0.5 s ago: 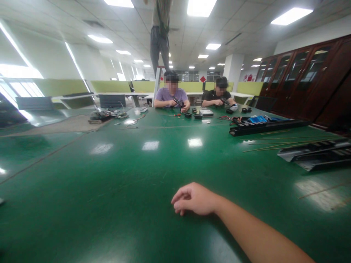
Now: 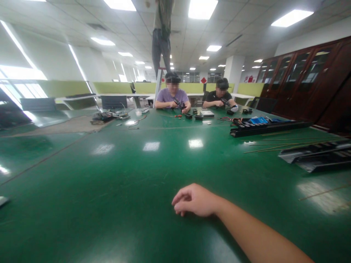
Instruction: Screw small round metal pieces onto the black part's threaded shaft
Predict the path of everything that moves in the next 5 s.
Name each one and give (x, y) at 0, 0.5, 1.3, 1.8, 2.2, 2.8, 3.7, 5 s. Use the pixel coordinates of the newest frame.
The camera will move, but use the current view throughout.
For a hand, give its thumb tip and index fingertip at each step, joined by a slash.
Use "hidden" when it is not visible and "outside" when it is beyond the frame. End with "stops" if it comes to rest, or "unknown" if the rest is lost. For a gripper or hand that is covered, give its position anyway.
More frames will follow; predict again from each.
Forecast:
right hand: (174, 212)/(172, 207) (177, 204)/(175, 199) (176, 204)/(173, 195) (175, 204)/(176, 201) (177, 205)/(178, 201) (177, 204)/(178, 201) (178, 202)/(179, 200) (180, 200)/(182, 198)

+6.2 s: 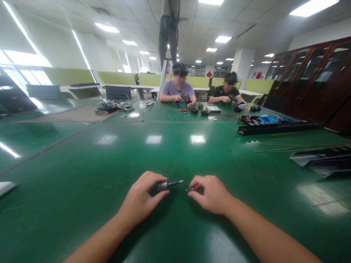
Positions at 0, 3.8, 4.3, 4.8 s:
black part with threaded shaft and silver collar: hidden (15, 228) (80, 189) (112, 170)
right hand: (190, 194)/(190, 191) (186, 221)/(179, 206) (186, 222)/(178, 206) (186, 217)/(180, 203)

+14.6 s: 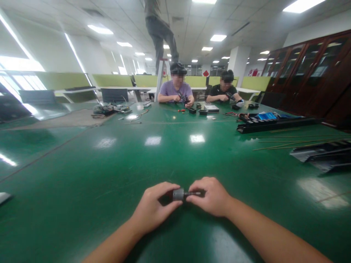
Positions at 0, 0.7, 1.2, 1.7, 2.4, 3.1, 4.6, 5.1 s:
black part with threaded shaft and silver collar: (178, 194) (174, 193) (173, 191) (173, 191) (173, 189) (172, 189) (88, 193) hidden
small round metal nut: hidden (189, 193) (189, 190) (189, 190) (191, 187) (191, 187) (193, 183) hidden
left hand: (180, 201)/(181, 190) (176, 200)/(177, 190) (175, 198)/(177, 186) (177, 197)/(178, 186) (175, 196)/(177, 183) (174, 195)/(176, 184) (110, 187)/(103, 184) unknown
right hand: (187, 199)/(189, 196) (189, 198)/(191, 195) (190, 191)/(193, 196) (190, 194)/(190, 192) (192, 193)/(192, 190) (193, 191)/(193, 190) (193, 188)/(192, 186) (190, 192)/(190, 190)

